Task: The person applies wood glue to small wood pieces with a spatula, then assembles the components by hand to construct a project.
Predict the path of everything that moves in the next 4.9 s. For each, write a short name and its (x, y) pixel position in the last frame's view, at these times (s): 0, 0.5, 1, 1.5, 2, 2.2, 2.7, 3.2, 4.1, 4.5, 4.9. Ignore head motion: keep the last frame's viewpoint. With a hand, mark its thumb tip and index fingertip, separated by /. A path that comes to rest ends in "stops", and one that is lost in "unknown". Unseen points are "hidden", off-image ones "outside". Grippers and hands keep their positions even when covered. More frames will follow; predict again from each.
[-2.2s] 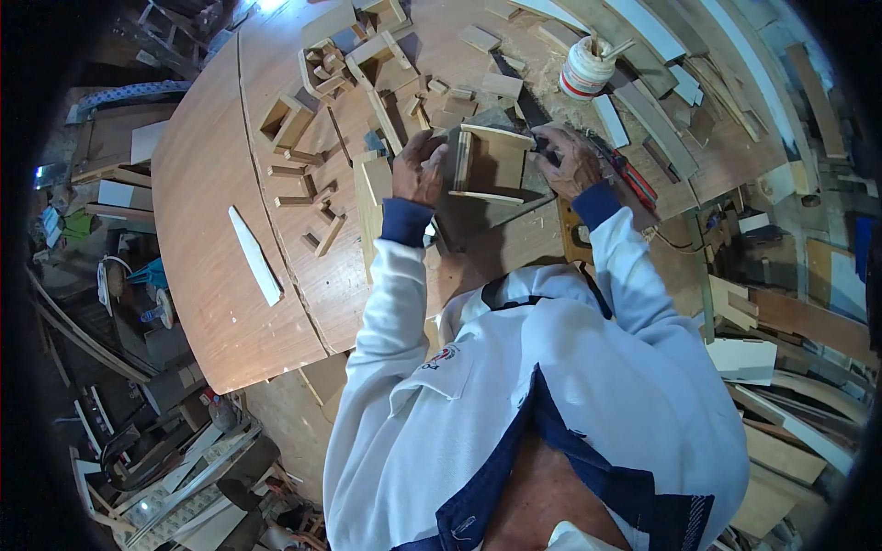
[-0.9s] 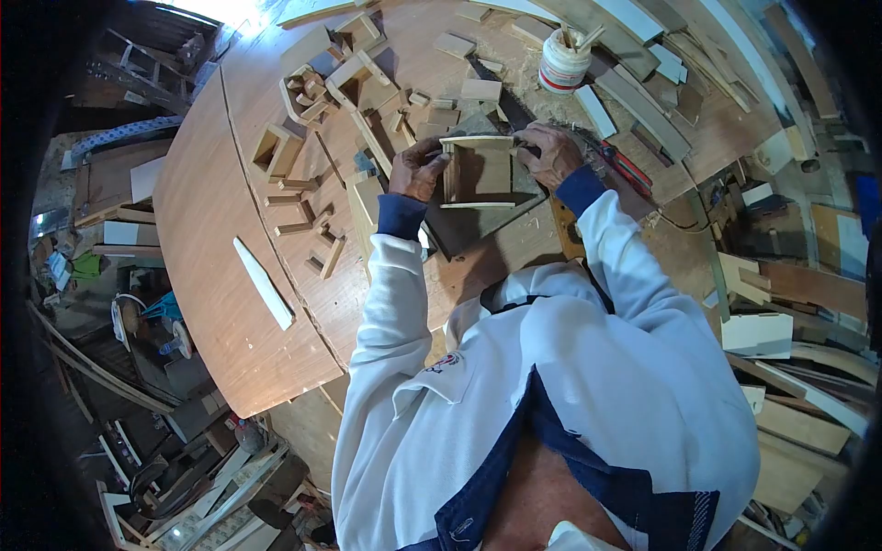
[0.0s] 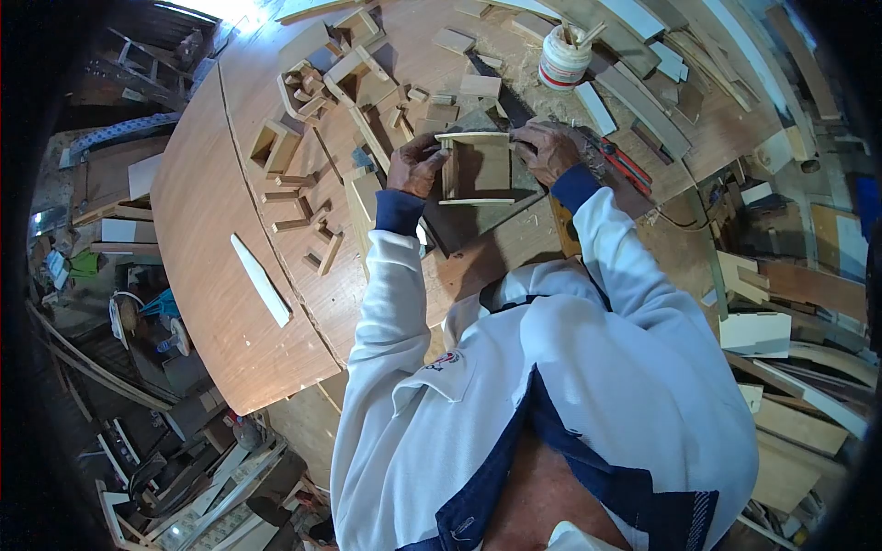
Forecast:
left hand: (446, 153)/(447, 139) (443, 149)/(438, 133) (427, 207)/(416, 184) (443, 220)/(423, 191) (444, 217)/(426, 191) (443, 217)/(427, 192) (443, 215)/(428, 192) (443, 214)/(430, 191) (449, 216)/(424, 187) stops
right hand: (514, 144)/(515, 135) (514, 147)/(515, 135) (540, 167)/(532, 149) (527, 213)/(524, 194) (523, 206)/(523, 197) (522, 204)/(523, 197) (520, 204)/(520, 197) (519, 207)/(518, 199) (530, 166)/(526, 146) (501, 132)/(494, 109) (462, 133)/(452, 119)

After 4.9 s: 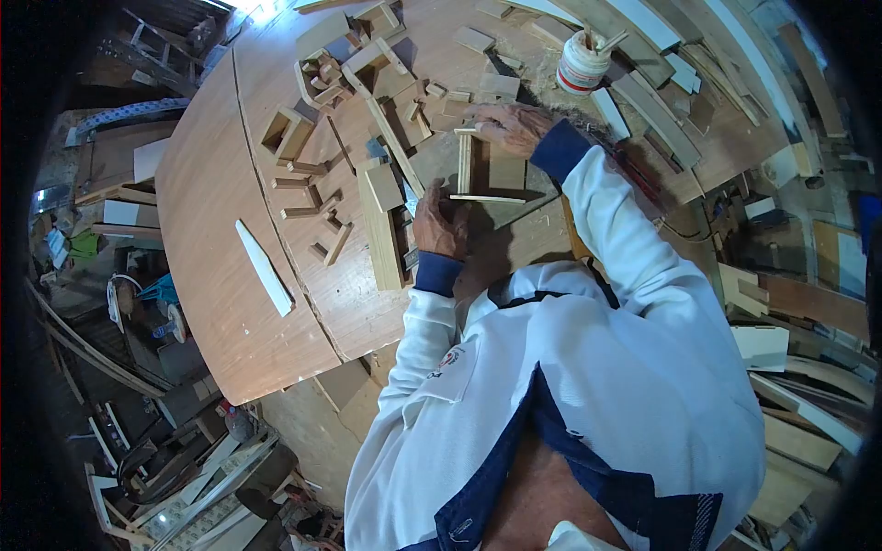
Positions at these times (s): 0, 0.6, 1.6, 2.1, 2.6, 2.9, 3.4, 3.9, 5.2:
thin wooden side panel with curved edge: (475, 132) (492, 134) stops
left hand: (465, 209)/(442, 180) (441, 214)/(425, 174) (433, 197)/(420, 182) (430, 180)/(421, 169) (428, 174)/(417, 166) (433, 170)/(421, 161) (436, 166)/(429, 154) (442, 206)/(438, 181) (442, 197)/(442, 177)
right hand: (481, 129)/(471, 115) (553, 136)/(556, 118) (527, 138)/(530, 115) (532, 135)/(523, 111) (576, 137)/(574, 129) (582, 155)/(586, 156) (563, 178)/(565, 174) (529, 211)/(529, 198) (555, 197)/(554, 183)

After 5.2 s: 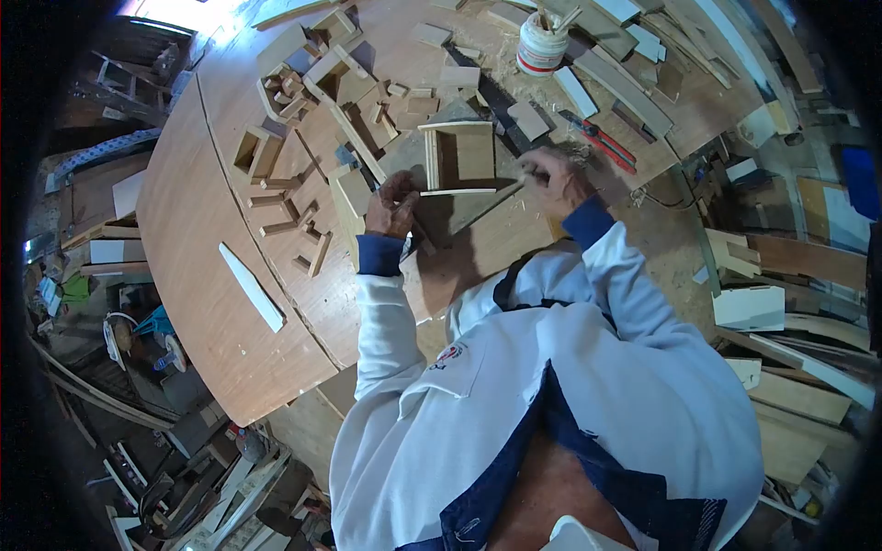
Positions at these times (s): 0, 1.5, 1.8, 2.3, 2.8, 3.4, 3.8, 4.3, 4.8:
small flat rectangular wood block: (528, 120) (421, 150) (426, 148) (387, 147) (400, 111) stops
left hand: (414, 196)/(411, 176) (430, 148)/(411, 151) (435, 141)/(417, 150) (388, 143)/(377, 146) (399, 102)/(386, 105) (383, 114)/(369, 113) (393, 138)/(390, 139) (425, 144)/(414, 144) (434, 144)/(423, 148)
right hand: (526, 182)/(523, 167) (493, 144)/(503, 138) (515, 141)/(521, 142) (522, 145)/(525, 144) (532, 150)/(536, 151) (535, 156)/(539, 157) (528, 155)/(532, 156) stops

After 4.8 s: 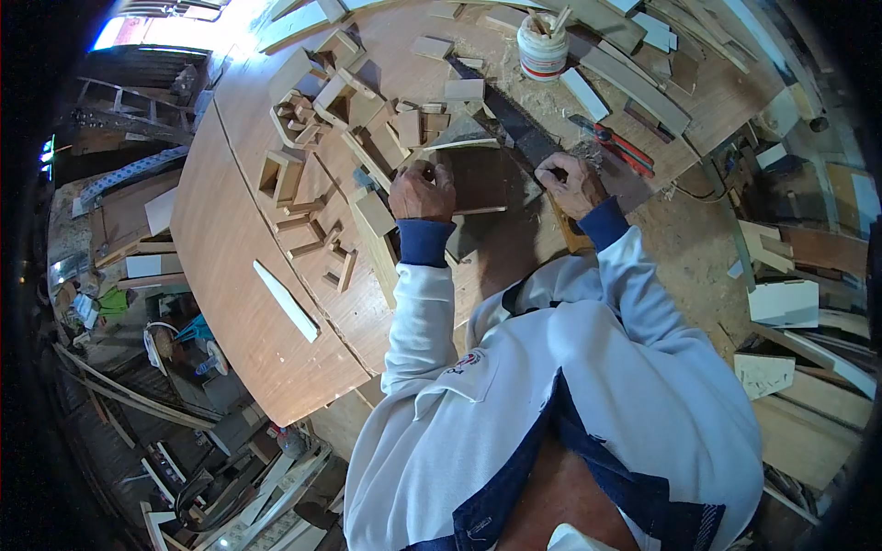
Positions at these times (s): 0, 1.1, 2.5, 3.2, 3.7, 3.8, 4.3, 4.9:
left hand: (440, 167)/(431, 171) (440, 166)/(432, 174) (409, 177)/(401, 183) (437, 168)/(423, 149) (449, 165)/(439, 145) (447, 170)/(439, 151) stops
right hand: (540, 172)/(543, 171) (479, 132)/(477, 108) (491, 149)/(478, 139) (492, 148)/(477, 139) (495, 150)/(480, 139) (494, 150)/(480, 140) (519, 156)/(503, 131) (496, 152)/(481, 118)

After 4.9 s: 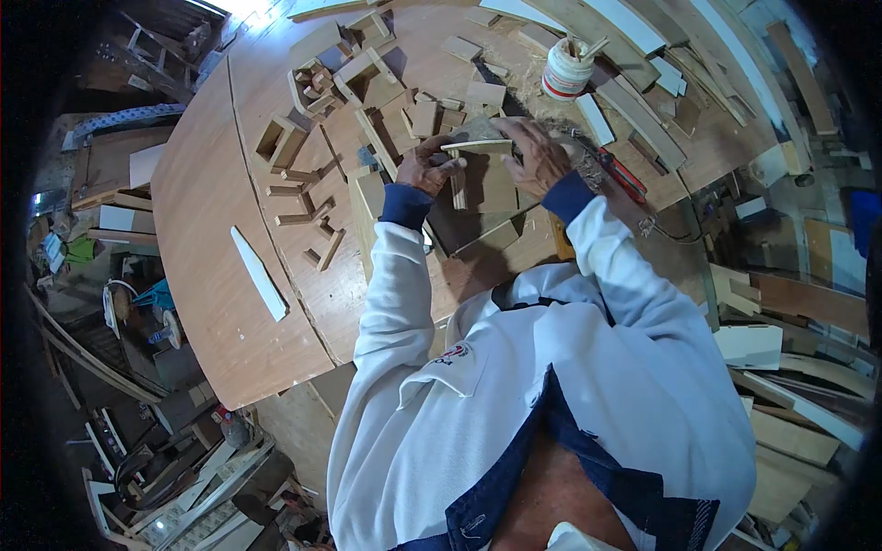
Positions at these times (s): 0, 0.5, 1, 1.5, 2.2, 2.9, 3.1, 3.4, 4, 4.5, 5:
L-shaped wooden base with thick back wall: (482, 183) (479, 183) (479, 180) (483, 185) (494, 184) (484, 131) (501, 157) (502, 162) (511, 172) stops
thin wooden side panel with curved edge: (477, 146) (470, 146) (468, 146) (476, 146) (516, 146) (538, 108) (513, 121) (512, 129) (515, 135) (515, 138) (516, 131)
left hand: (466, 164)/(454, 142) (464, 173)/(448, 178) (464, 174)/(438, 159) (471, 172)/(444, 165) (479, 167)/(456, 158) (479, 154)/(463, 127) (493, 164)/(472, 129) (499, 166)/(471, 122) (503, 176)/(485, 127) (500, 181)/(487, 132) (491, 170)/(489, 139)
right hand: (511, 153)/(505, 119) (497, 150)/(492, 143) (497, 149)/(492, 140) (500, 152)/(500, 142) (523, 166)/(535, 149) (547, 122)/(548, 115) (542, 122)/(537, 110) (544, 135)/(533, 121) (549, 135)/(537, 122) (551, 136)/(539, 126) (544, 135)/(533, 117)

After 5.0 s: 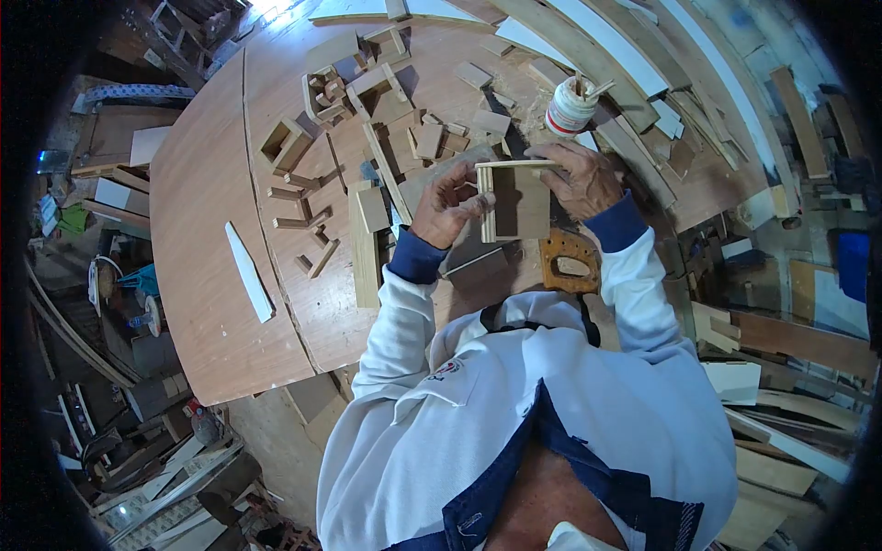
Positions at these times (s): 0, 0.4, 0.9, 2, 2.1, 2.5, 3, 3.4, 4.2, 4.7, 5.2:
L-shaped wooden base with thick back wall: (513, 204) (465, 170) (448, 178) (453, 176) (454, 175) (456, 171) (489, 172) stops
thin wooden side panel with curved edge: (518, 164) (443, 130) (424, 141) (428, 141) (430, 139) (435, 134) (482, 137) stops
thin wooden side panel with curved edge: (477, 271) (477, 271) (477, 275) (488, 273) (489, 273) (515, 238) (508, 203) stops
left hand: (491, 200)/(492, 169) (426, 170)/(429, 154) (414, 176)/(413, 165) (415, 178)/(418, 162) (416, 176)/(417, 161) (418, 171)/(419, 153) (462, 166)/(464, 154) stops
right hand: (544, 170)/(536, 153) (535, 233)/(534, 216) (498, 264)/(495, 256) (507, 290)/(492, 274) (507, 283)/(494, 265) (546, 246)/(540, 231) (543, 197)/(539, 183) (540, 202)/(534, 183) (546, 207)/(542, 177) (544, 205)/(545, 189) (544, 216)/(544, 186)

